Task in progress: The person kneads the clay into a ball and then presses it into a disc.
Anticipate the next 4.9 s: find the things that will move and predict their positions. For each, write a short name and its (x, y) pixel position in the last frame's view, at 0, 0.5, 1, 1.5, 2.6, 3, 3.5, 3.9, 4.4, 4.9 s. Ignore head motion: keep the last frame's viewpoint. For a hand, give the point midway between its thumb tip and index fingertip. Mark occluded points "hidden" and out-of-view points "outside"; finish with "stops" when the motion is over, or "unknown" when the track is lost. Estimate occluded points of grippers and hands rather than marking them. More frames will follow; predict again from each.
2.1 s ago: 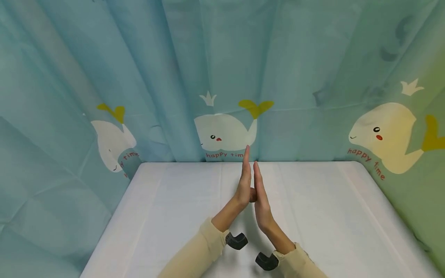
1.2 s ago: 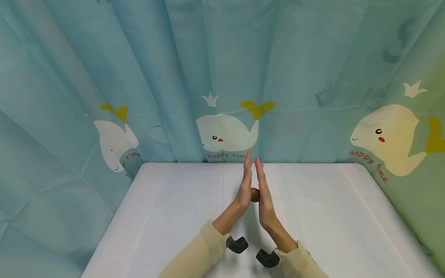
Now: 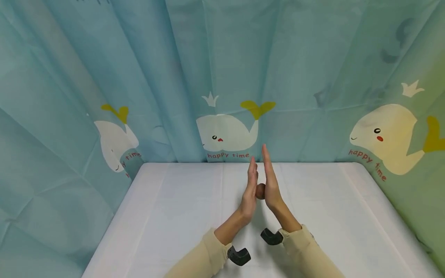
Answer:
left hand: (252, 164) (247, 153) (253, 159) (255, 162) (253, 161) (247, 155) (251, 158) (253, 165) (246, 155) (251, 167)
right hand: (265, 156) (257, 170) (267, 160) (266, 164) (269, 159) (260, 170) (266, 167) (265, 160) (259, 171) (266, 160)

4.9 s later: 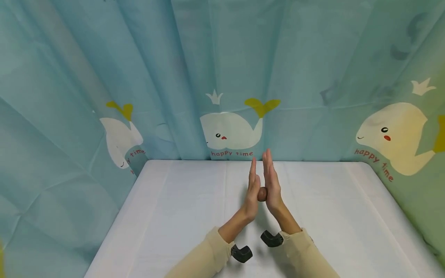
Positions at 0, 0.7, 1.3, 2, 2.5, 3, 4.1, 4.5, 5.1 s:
left hand: (255, 165) (257, 166) (256, 158) (254, 160) (258, 165) (259, 164) (257, 161) (257, 161) (254, 155)
right hand: (270, 159) (271, 163) (267, 172) (265, 173) (271, 164) (270, 163) (273, 164) (271, 166) (268, 172)

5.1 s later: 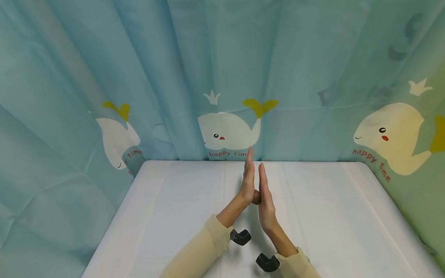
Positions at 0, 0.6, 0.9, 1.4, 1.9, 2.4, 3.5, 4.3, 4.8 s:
brown clay ball: (256, 198) (260, 198) (263, 198) (257, 197) (260, 199) (267, 196) (258, 197) stops
left hand: (252, 156) (255, 158) (257, 164) (254, 159) (254, 161) (259, 166) (252, 160) stops
right hand: (266, 173) (268, 171) (272, 165) (267, 172) (269, 171) (278, 160) (267, 168) stops

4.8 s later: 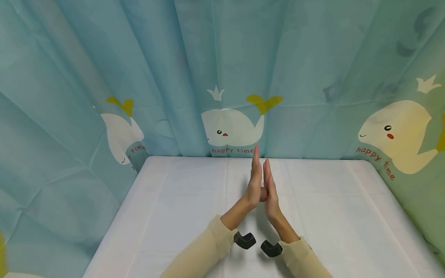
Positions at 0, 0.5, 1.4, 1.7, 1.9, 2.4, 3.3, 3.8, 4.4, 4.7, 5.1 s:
left hand: (258, 155) (261, 164) (259, 158) (258, 156) (260, 159) (257, 158) (261, 160) (257, 157) (258, 154) (262, 163) (254, 154)
right hand: (272, 167) (278, 159) (277, 160) (272, 163) (277, 157) (272, 163) (274, 155) (267, 166) (271, 169) (274, 156) (268, 166)

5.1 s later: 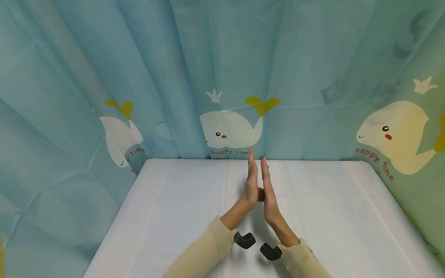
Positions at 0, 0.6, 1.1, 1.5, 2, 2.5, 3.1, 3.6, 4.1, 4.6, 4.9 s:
left hand: (252, 155) (255, 157) (258, 162) (253, 156) (255, 158) (259, 163) (258, 161) (253, 155) (254, 157) (256, 163) (251, 157)
right hand: (267, 168) (271, 167) (274, 158) (266, 170) (271, 166) (275, 160) (272, 164) (266, 170) (270, 163) (270, 157) (269, 163)

